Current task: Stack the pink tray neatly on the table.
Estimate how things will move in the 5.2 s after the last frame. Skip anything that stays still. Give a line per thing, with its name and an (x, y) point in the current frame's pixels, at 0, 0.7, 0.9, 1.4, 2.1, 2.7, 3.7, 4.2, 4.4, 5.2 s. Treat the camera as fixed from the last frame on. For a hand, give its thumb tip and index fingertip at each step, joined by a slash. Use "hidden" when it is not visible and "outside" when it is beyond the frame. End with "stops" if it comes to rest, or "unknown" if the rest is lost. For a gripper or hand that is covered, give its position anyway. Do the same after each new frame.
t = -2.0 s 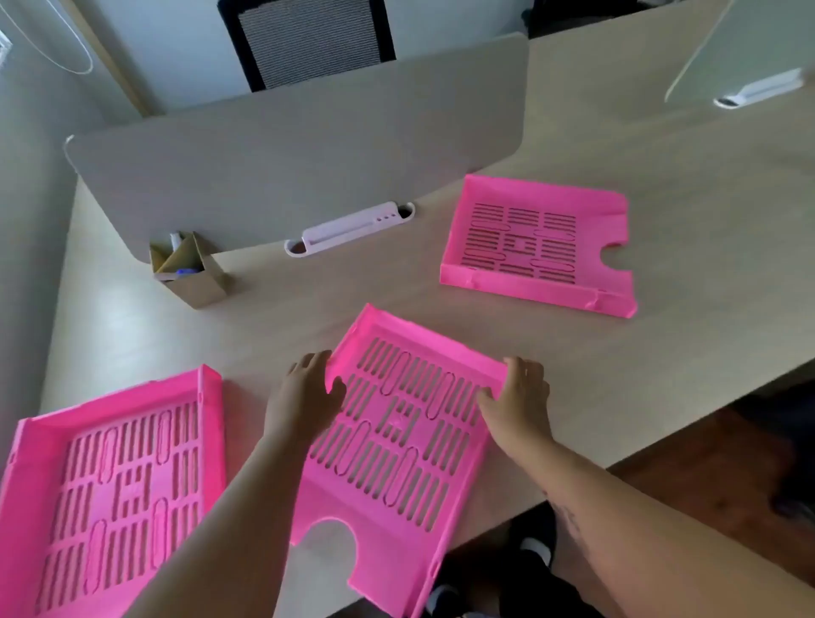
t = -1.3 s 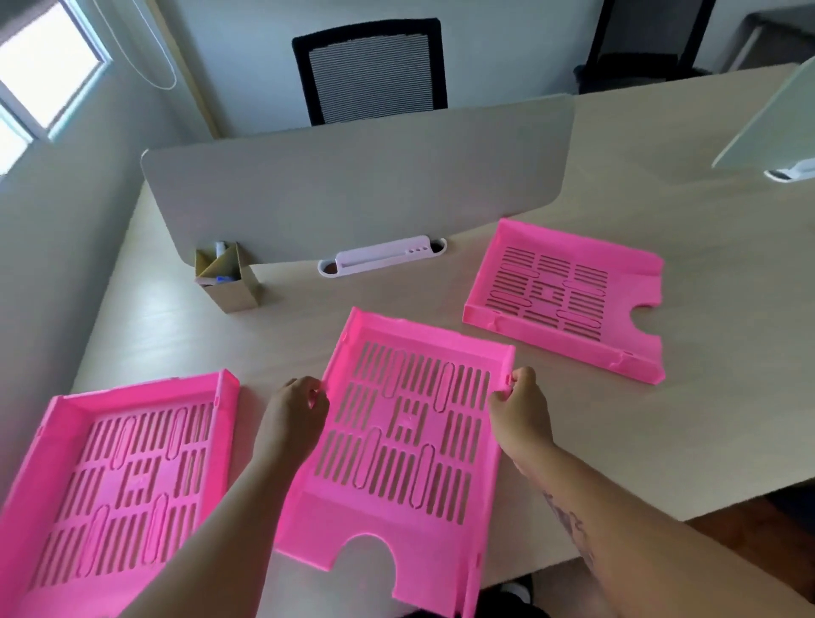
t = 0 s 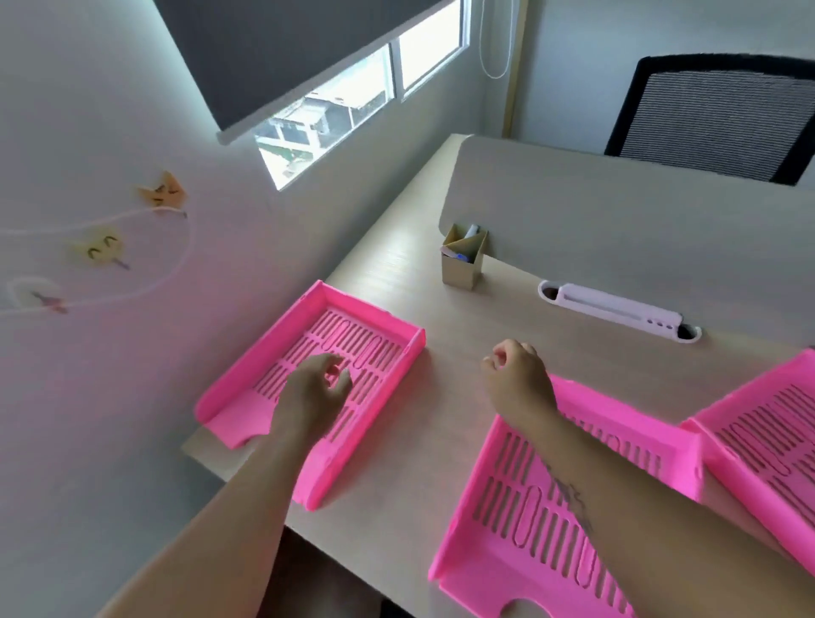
pink plastic letter tray: (318, 380) (314, 384) (316, 381) (354, 359) (565, 477) (572, 494) (581, 496) (580, 492) (581, 489) (571, 487)
left hand: (345, 372)/(341, 359) (239, 366)/(238, 366) (239, 362)/(241, 366) (265, 331)/(265, 338) (458, 443)/(452, 452) (470, 466)/(465, 472) (472, 484)/(467, 508) (473, 474)/(484, 520) (472, 462)/(483, 490) (803, 455)/(790, 423)
right hand: (491, 361)/(493, 361) (386, 374)/(393, 375) (387, 375)/(385, 376) (441, 336)/(446, 341) (712, 468)/(714, 465) (722, 520)/(705, 492) (712, 549)/(709, 528) (718, 548)/(681, 545) (711, 547)/(681, 561) outside

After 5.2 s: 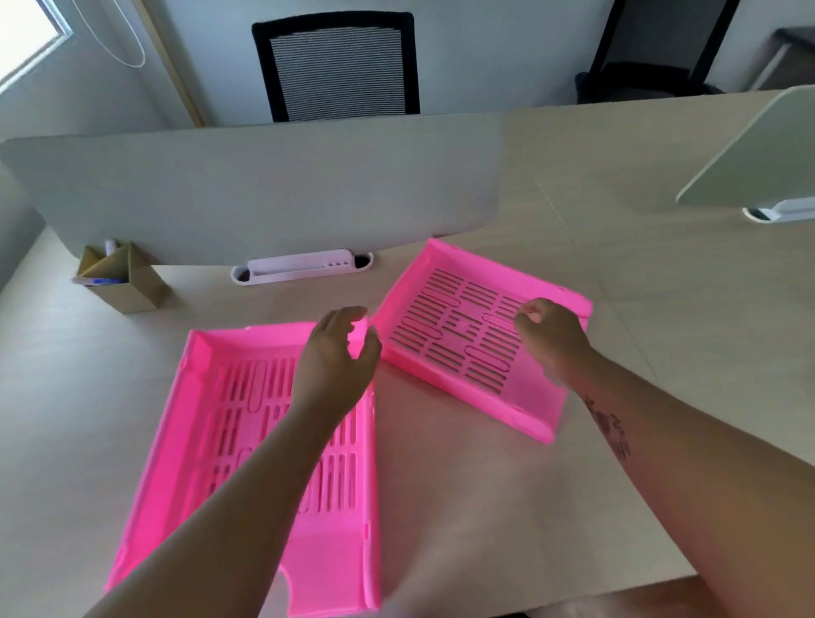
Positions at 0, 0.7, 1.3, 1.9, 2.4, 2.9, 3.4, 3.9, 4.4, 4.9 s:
pink plastic letter tray: (474, 334) (475, 334) (513, 313) (291, 408) (259, 440) (262, 443) (257, 448) (259, 453) (257, 455) (242, 451)
left hand: (372, 331)/(365, 311) (453, 370)/(426, 360) (438, 329)/(436, 326) (154, 382)/(182, 387) (130, 411)/(151, 425) (140, 408)/(156, 444) (129, 469)/(169, 490) (129, 601)/(154, 580) (127, 617)/(165, 584) (92, 585)/(159, 544)
right hand: (520, 315)/(521, 307) (533, 274)/(528, 268) (579, 266)/(591, 276) (397, 362)/(411, 380) (361, 416)/(369, 439) (363, 417)/(369, 429) (353, 430)/(363, 418) (371, 533)/(364, 477) (348, 558)/(369, 514) (337, 539)/(357, 497)

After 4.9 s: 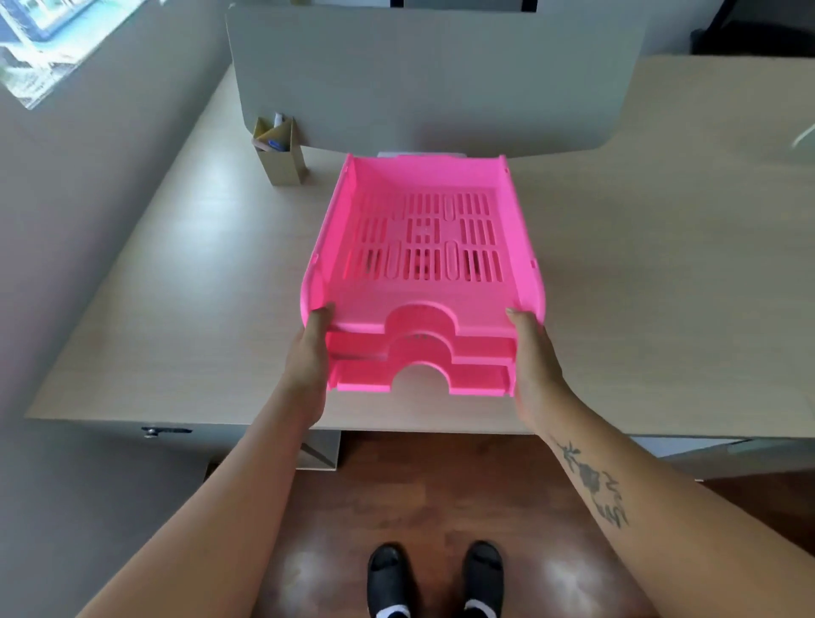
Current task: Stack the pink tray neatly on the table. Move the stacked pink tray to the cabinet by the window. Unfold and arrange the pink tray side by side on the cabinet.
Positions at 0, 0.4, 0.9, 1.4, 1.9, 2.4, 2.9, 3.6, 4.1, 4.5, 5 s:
pink plastic letter tray: (422, 299) (369, 270) (94, 588) hidden hidden hidden hidden hidden hidden hidden hidden
pink plastic letter tray: (422, 274) (366, 237) (20, 582) hidden hidden hidden hidden hidden hidden hidden hidden
pink plastic letter tray: (422, 248) (366, 201) outside hidden hidden hidden hidden hidden hidden hidden hidden
left hand: (332, 302)/(353, 307) (262, 288)/(298, 288) outside unknown
right hand: (500, 307)/(495, 307) (472, 247)/(451, 246) (187, 501)/(158, 491) unknown

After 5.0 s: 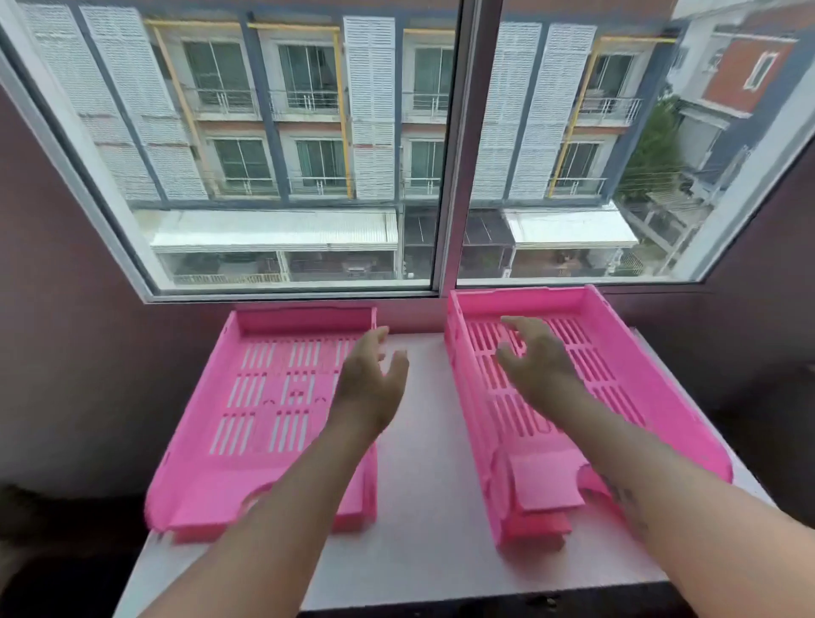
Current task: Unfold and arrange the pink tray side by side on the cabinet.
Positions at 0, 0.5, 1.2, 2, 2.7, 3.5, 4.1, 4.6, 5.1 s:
pink plastic letter tray: (554, 418) (568, 418) (643, 403) (651, 416) stops
pink plastic letter tray: (563, 385) (567, 386) (629, 373) (597, 377) (488, 401) (492, 404) (459, 416) (463, 427) (470, 419)
left hand: (400, 352)/(388, 332) (505, 400)/(518, 396) (576, 382)/(593, 386) (505, 370)/(513, 385) (398, 405)/(397, 411) (397, 419)/(400, 428) (352, 428)/(359, 452) (395, 444)/(360, 410) (397, 475)/(354, 445)
right hand: (503, 346)/(503, 320) (665, 389)/(652, 357) (736, 369)/(716, 351) (721, 375)/(697, 360) (592, 402)/(586, 380) (588, 392)/(580, 379) (547, 398)/(540, 380) (541, 428)/(556, 386) (564, 462)/(579, 423)

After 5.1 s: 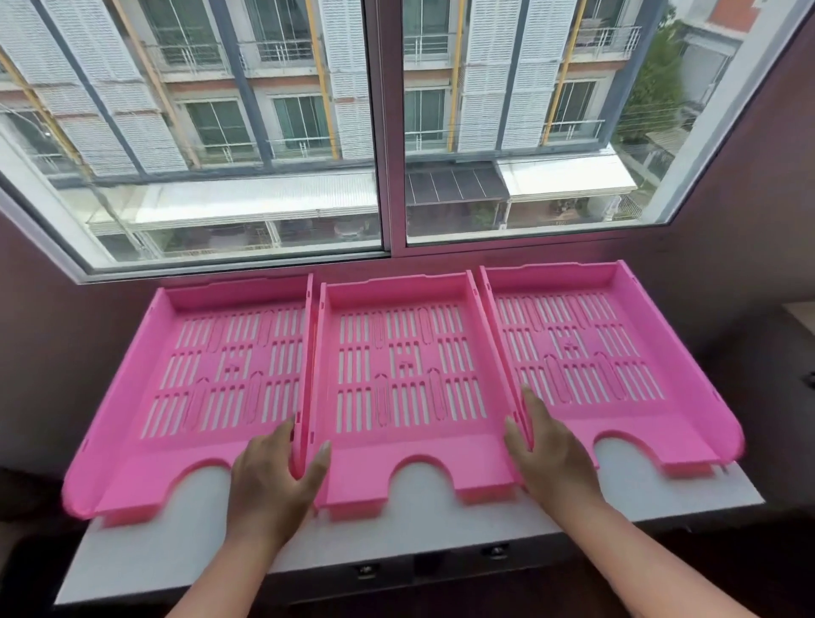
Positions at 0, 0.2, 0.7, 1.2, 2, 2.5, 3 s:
pink plastic letter tray: (579, 363) (579, 363) (589, 346) (581, 346) (574, 345) stops
pink plastic letter tray: (407, 382) (407, 379) (422, 367) (421, 365) (421, 365) (409, 365) (402, 367)
left hand: (329, 444)/(294, 416) (387, 457)/(358, 407) (522, 460)/(493, 410) (562, 426)/(495, 374) (463, 392)/(421, 365) (344, 466)/(307, 403) (344, 442)/(298, 381)
right hand: (506, 418)/(525, 378) (539, 410)/(542, 386) (574, 426)/(561, 380) (679, 357)/(695, 329) (610, 338)/(608, 308) (385, 488)/(388, 409) (412, 431)/(430, 366)

